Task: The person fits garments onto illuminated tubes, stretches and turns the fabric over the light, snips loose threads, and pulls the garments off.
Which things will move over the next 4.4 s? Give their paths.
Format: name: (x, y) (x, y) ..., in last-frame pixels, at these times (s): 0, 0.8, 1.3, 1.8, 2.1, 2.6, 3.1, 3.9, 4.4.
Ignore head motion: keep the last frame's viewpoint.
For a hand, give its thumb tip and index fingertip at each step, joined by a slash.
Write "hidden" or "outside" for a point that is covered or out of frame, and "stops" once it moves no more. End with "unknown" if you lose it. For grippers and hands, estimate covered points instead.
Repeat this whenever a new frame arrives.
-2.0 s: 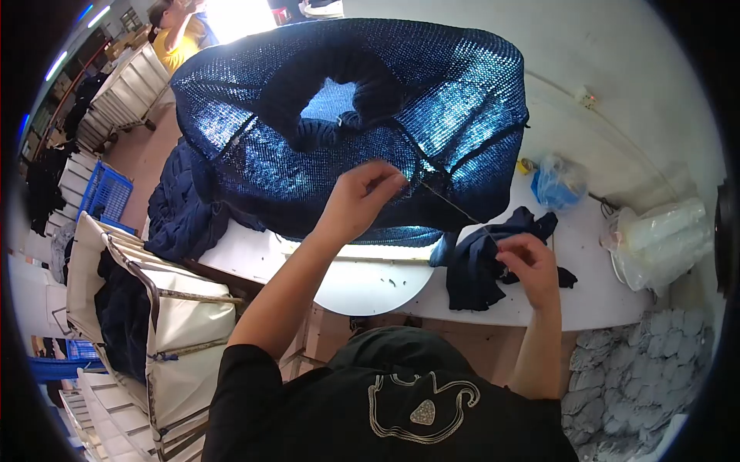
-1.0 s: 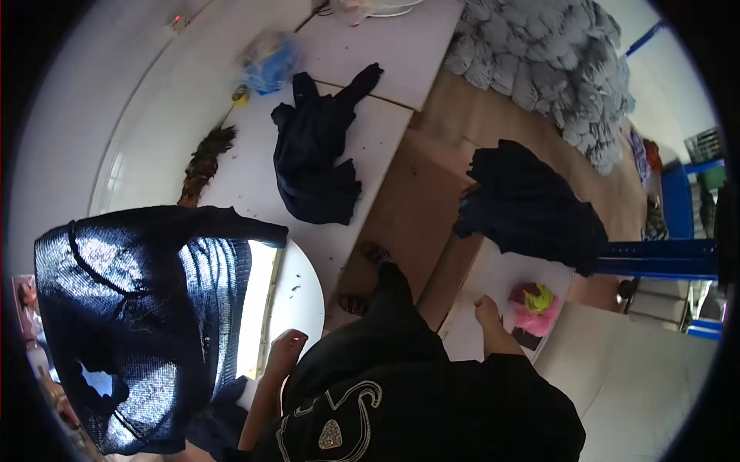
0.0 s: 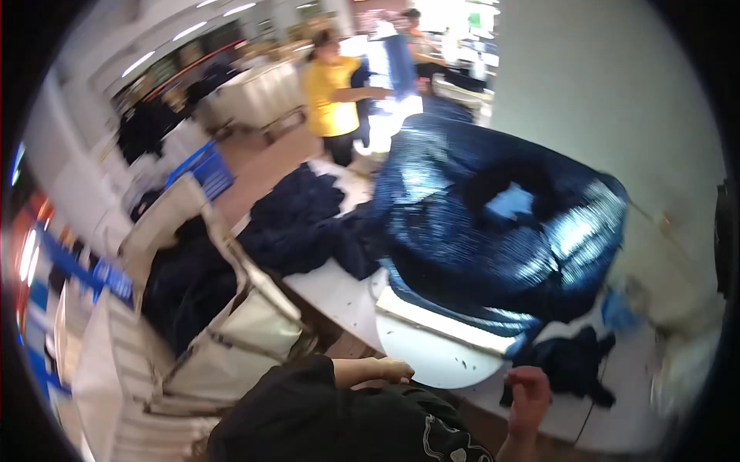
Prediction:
left hand: (406, 384)/(406, 380) (365, 439)/(364, 438) (371, 425)/(370, 423) (386, 428)/(386, 426) (373, 413)/(372, 410) (348, 369)/(346, 369) (379, 349)/(378, 346) (445, 289)/(450, 286) (418, 267)/(423, 257)

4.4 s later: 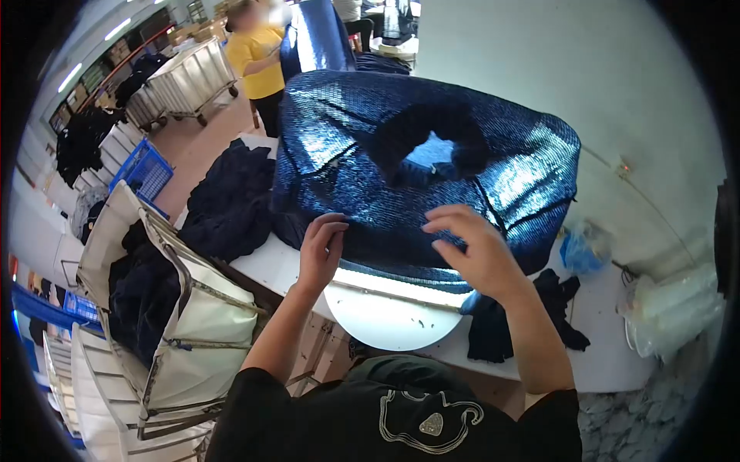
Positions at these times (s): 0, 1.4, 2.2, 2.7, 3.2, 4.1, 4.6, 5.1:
navy knit sweater: (422, 179) (392, 173) (330, 172) (340, 172) (382, 169) (424, 174) (444, 187) (490, 202)
left hand: (339, 237)/(342, 226) (301, 205)/(298, 189) (188, 170)/(188, 165) (224, 187)/(224, 183) (334, 230)/(342, 219) (335, 240)/(339, 235) stops
right hand: (442, 243)/(436, 229) (409, 197)/(420, 192) (413, 201)/(423, 192) (394, 216)/(409, 202) (398, 218)/(411, 202) (512, 228)/(522, 211) (569, 240)/(567, 239) (627, 177)/(618, 176)

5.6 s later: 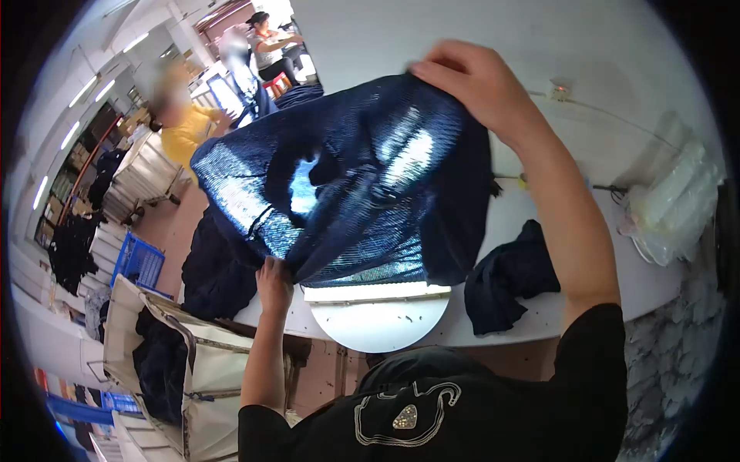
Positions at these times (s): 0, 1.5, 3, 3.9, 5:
navy knit sweater: (353, 185) (302, 191) (280, 192) (300, 180) (294, 192)
left hand: (285, 269)/(286, 266) (243, 263)/(241, 259) (180, 203)/(182, 203) (267, 256)/(263, 249) (285, 278)/(283, 271)
right hand: (417, 71)/(422, 77) (218, 276)/(201, 269) (261, 84)/(267, 76) (230, 38)/(241, 29) (201, 116)/(202, 104)

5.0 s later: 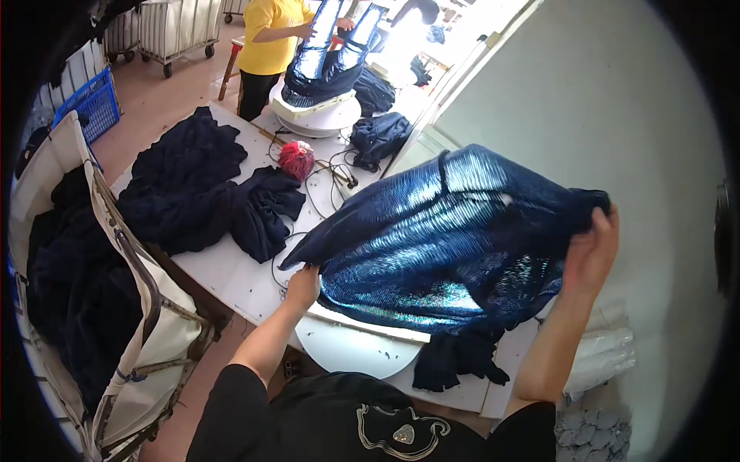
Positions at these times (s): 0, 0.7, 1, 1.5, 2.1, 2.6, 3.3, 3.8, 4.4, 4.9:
navy knit sweater: (457, 237) (441, 244) (431, 252) (438, 262) (432, 271) (443, 263) (481, 275) (479, 286) (458, 284) (425, 279)
rotating twin light-tube stand: (368, 327) (368, 327) (368, 327) (368, 327) (368, 327) (368, 320) (403, 336) (424, 339) (389, 333) (389, 333)
left hand: (317, 276)/(317, 266) (333, 251)/(335, 233) (364, 230)/(369, 205) (375, 232)/(382, 207) (331, 267)/(334, 255) (404, 269)/(377, 204) (419, 318)/(430, 296) (526, 247)/(530, 241) (493, 283)/(494, 271) (443, 293)/(442, 284)
right hand: (595, 208)/(598, 197) (491, 203)/(502, 172) (423, 271)/(426, 256) (445, 244)/(449, 231) (401, 275)/(397, 263) (434, 244)/(412, 228) (454, 339)/(453, 327) (502, 307)/(512, 299) (465, 327)/(470, 319) (453, 334)/(451, 332)

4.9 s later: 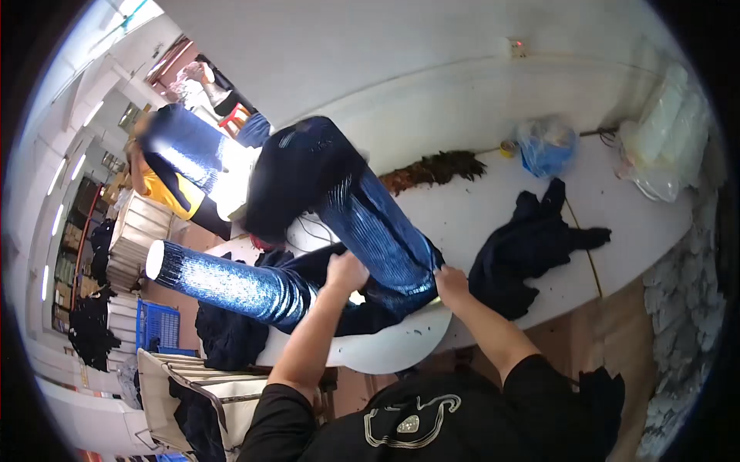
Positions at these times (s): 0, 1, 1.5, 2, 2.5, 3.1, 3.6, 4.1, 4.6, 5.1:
navy knit sweater: (341, 266) (341, 280) (341, 292) (341, 292) (335, 290) (352, 285) (325, 295) (309, 310) (268, 259) (324, 215)
rotating twin light-tube stand: (382, 318) (380, 314) (369, 306) (367, 322) (368, 327) (377, 328) (375, 317) stops
left hand: (364, 264)/(364, 254) (379, 278)/(378, 275) (323, 322)/(330, 314) (276, 341)/(278, 334) (318, 341)/(313, 331) (326, 337)/(328, 328) (258, 322)/(250, 313) (221, 307)/(222, 306) (92, 299)/(97, 300) (262, 335)/(263, 336)
right hand: (438, 278)/(439, 276) (446, 297)/(447, 297) (404, 368)/(402, 363) (417, 273)/(409, 259) (424, 300)/(412, 290) (427, 313)/(420, 301) (397, 256)/(402, 242) (381, 208)/(381, 205) (659, 80)/(665, 92) (531, 268)/(530, 270)

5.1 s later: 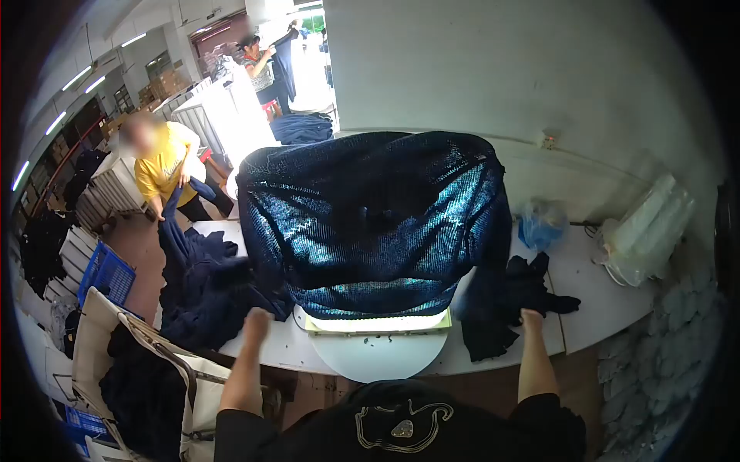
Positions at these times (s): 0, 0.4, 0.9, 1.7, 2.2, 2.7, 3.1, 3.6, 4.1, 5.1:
navy knit sweater: (372, 219) (368, 220) (366, 225) (368, 233) (376, 227) (372, 215) (373, 216) (378, 217) (357, 218) (362, 218)
left hand: (267, 315)/(266, 316) (355, 288)/(360, 263) (354, 298)/(354, 295) (337, 323)/(339, 314) (298, 315)/(298, 306) (341, 322)/(339, 318) (255, 259)/(251, 253) (241, 267)/(242, 268) (179, 219)/(181, 221) (235, 287)/(228, 286)
right hand: (522, 308)/(521, 310) (487, 240)/(489, 233) (504, 252)/(505, 251) (554, 219)/(554, 215) (567, 173)/(564, 167) (502, 237)/(498, 234) (372, 252)/(368, 233) (389, 273)/(397, 249) (411, 163)/(416, 112) (402, 297)/(376, 270)

